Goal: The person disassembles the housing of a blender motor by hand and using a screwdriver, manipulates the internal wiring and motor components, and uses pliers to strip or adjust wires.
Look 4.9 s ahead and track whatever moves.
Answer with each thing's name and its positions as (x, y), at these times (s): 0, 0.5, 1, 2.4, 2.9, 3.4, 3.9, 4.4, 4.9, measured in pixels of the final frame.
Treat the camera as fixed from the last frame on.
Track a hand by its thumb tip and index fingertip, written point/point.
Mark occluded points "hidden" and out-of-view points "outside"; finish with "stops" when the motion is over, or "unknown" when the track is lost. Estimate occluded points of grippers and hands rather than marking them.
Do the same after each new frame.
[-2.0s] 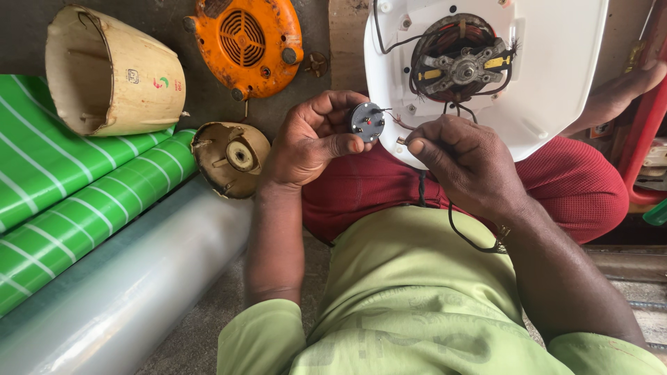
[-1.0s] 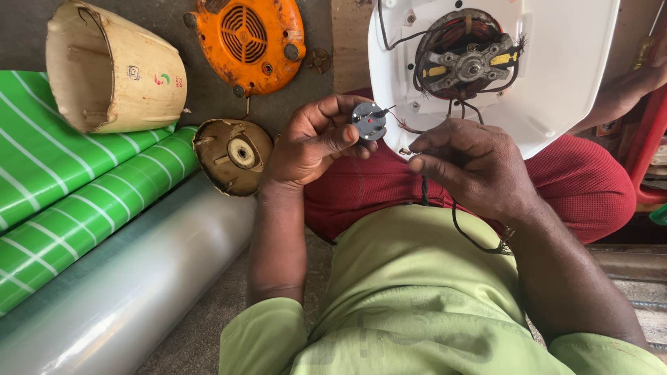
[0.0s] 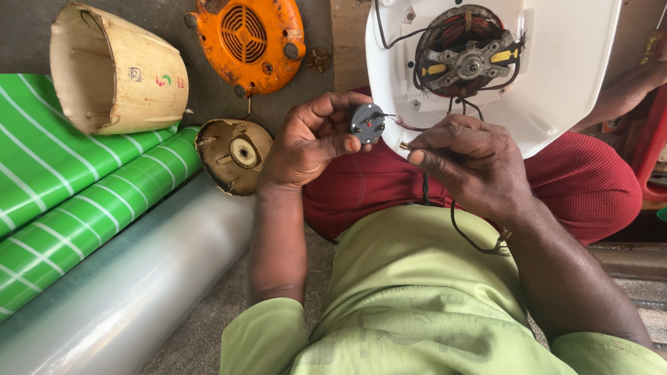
round dark grey rotary switch: (367, 123) (364, 117) (378, 120) (390, 84) stops
dark motor wire with brass terminal: (411, 148) (407, 158) (411, 146) (441, 149) (488, 129) (495, 109) (501, 87) (493, 85) (585, 56)
left hand: (356, 143)/(367, 104) (350, 135)/(364, 97) (375, 147)/(378, 104) (331, 127)/(307, 91) (452, 99)/(462, 90) (494, 77)/(514, 60) (467, 66)/(485, 45) (469, 68)/(475, 67) (549, 70)/(573, 54)
right hand: (413, 162)/(415, 149) (410, 172)/(411, 158) (416, 158)/(417, 148) (442, 161)/(448, 154) (627, 158)/(647, 124) outside outside outside outside

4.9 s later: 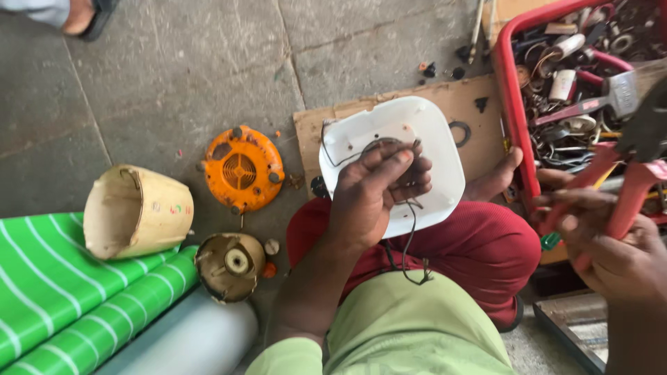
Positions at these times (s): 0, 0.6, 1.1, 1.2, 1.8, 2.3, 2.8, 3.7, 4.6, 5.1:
red-handled pliers: (628, 161) (516, 197) (473, 213) (476, 214) (478, 218) (477, 217) (483, 217) (471, 232) stops
dark motor wire with brass terminal: (414, 151) (425, 156) (441, 172) (444, 174) (450, 185) (448, 183) (424, 182) (420, 186) stops
left hand: (399, 161)/(409, 151) (410, 162)/(425, 160) (428, 177)/(439, 174) (432, 178)/(443, 176) (441, 188)/(452, 186) (439, 188)/(450, 184) (414, 177)/(416, 182) (419, 191)/(407, 190) (419, 186)/(402, 190) (420, 185)/(403, 191)
right hand: (570, 224)/(565, 200) (488, 251)/(486, 232) (461, 259)/(452, 246) (460, 259)/(452, 244) (472, 253)/(460, 251) (476, 255)/(469, 255) (489, 275)/(476, 264) (491, 293)/(471, 273) (481, 287)/(477, 278) (497, 287)/(477, 270)

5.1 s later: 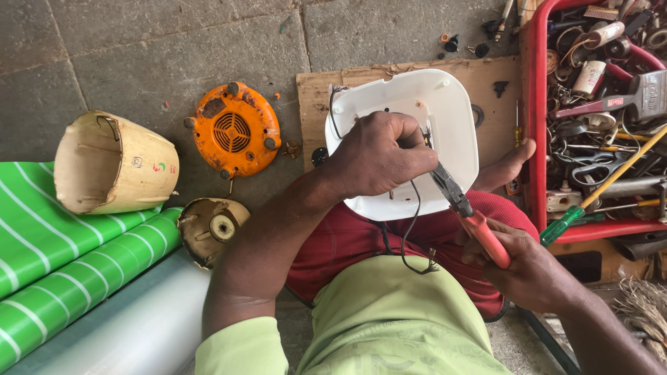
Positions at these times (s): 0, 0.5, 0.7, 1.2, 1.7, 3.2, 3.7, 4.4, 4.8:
round dark grey rotary switch: (319, 156) (319, 156) (319, 156) (319, 156) (319, 156) hidden hidden (340, 168) (340, 166)
red-handled pliers: (469, 214) (481, 209) (476, 210) (472, 215) (469, 219) (481, 259) stops
dark motor wire with brass terminal: (430, 165) (422, 152) (422, 153) (428, 153) (428, 158) (347, 149) (386, 143) (470, 167) (410, 173)
left hand: (430, 161)/(409, 166) (417, 141)/(422, 149) (416, 140)/(420, 150) (422, 147)/(421, 151) (423, 155)/(426, 152) (313, 132)/(322, 124) (347, 156)/(340, 140) (325, 177)/(322, 156) (333, 175)/(330, 153)
right hand: (488, 273)/(470, 255) (488, 274)/(472, 255) (485, 274)/(467, 256) (486, 274)/(467, 253) (487, 279)/(467, 259) (536, 296)/(537, 289) (404, 150)/(408, 131) (515, 133)/(526, 128) (428, 179)/(425, 175)

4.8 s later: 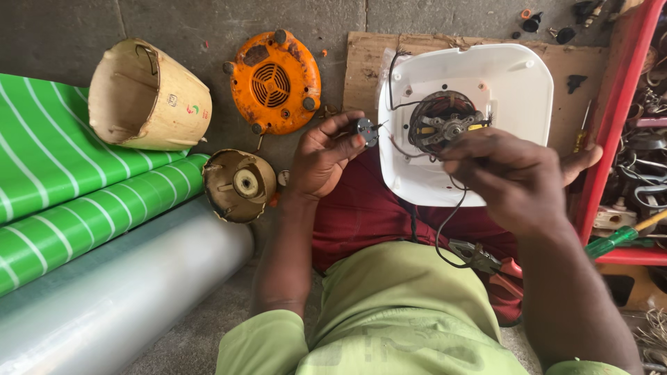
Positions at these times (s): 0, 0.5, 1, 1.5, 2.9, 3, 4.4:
round dark grey rotary switch: (367, 132) (385, 145) (389, 156) (393, 156) (407, 127) (409, 128) (420, 129)
dark motor wire with brass terminal: (440, 156) (412, 163) (413, 170) (414, 171) (424, 162) (424, 163) (432, 164)
left hand: (356, 139)/(359, 116) (372, 136)/(389, 126) (394, 130)/(409, 133) (402, 141)/(413, 132) (424, 146)/(419, 116) (424, 145)/(419, 115) (425, 143)/(427, 112)
right hand: (458, 167)/(456, 163) (430, 163)/(456, 136) (423, 159)/(449, 131) (431, 158)/(451, 134) (432, 153)/(429, 146) (434, 150)/(433, 145) (447, 152)/(444, 137)

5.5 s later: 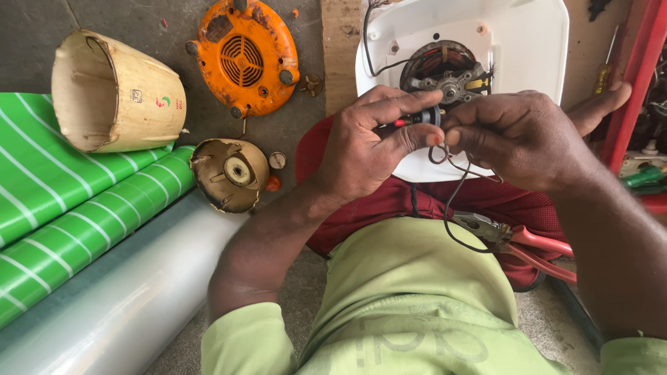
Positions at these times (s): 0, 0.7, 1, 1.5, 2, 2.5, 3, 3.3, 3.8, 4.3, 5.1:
round dark grey rotary switch: (427, 117) (429, 111) (431, 116) (438, 123) (430, 105) (436, 113) (442, 142) (444, 144) (446, 144) (448, 108) (441, 119)
dark motor wire with brass terminal: (435, 154) (436, 148) (433, 155) (436, 159) (442, 146) (447, 148) (456, 157) (459, 158) (459, 156) (461, 127) (460, 141)
left hand: (440, 145)/(440, 101) (440, 137)/(436, 97) (440, 146)/(441, 101) (444, 144)/(445, 104) (438, 127)/(438, 85) (442, 139)/(444, 94) (445, 165)/(455, 112) (450, 165)/(459, 123) (457, 169)/(462, 119) (454, 150)/(458, 94) (454, 115)/(463, 115)
right hand: (453, 141)/(449, 138) (449, 130)/(443, 131) (448, 139)/(446, 142) (455, 134)/(452, 141) (467, 131)/(453, 119) (469, 137)/(458, 128) (468, 157)/(459, 161) (469, 159)/(465, 165) (469, 159)/(461, 163) (481, 139)/(466, 137) (589, 187)/(579, 193)

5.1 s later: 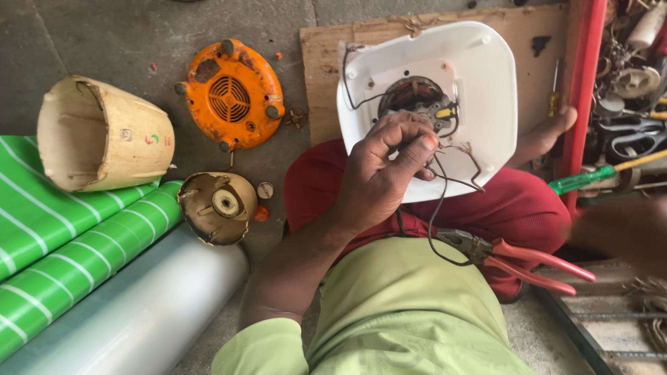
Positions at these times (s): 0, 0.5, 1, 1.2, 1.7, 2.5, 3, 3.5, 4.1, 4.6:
round dark grey rotary switch: (417, 146) (403, 131) (398, 124) (397, 120) (407, 119) (401, 111) (409, 107) (412, 110) (410, 114) (408, 122)
red-handled pliers: (498, 256) (493, 248) (586, 234) (658, 223) (518, 193) (504, 180) (522, 171) (488, 198) (483, 197) (470, 196)
dark motor wire with brass terminal: (436, 165) (422, 151) (441, 132) (440, 132) (440, 132) (448, 129) (491, 147) (433, 144) (431, 152) (427, 157)
left hand: (428, 142)/(436, 142) (407, 119)/(412, 119) (397, 107)/(405, 104) (398, 100)/(403, 95) (415, 107)/(423, 103) (435, 120)/(439, 113) (414, 107)/(415, 83) (398, 98)/(416, 87) (388, 95)/(410, 96) (409, 96)/(416, 99)
right hand: (555, 199)/(548, 206) (524, 294)/(536, 298) (553, 247)/(550, 234) (565, 226)/(559, 206) (538, 249)/(525, 202) (522, 243)/(513, 220) (532, 236)/(541, 181) (514, 257)/(504, 211) (507, 256)/(499, 210) (492, 251)/(492, 193)

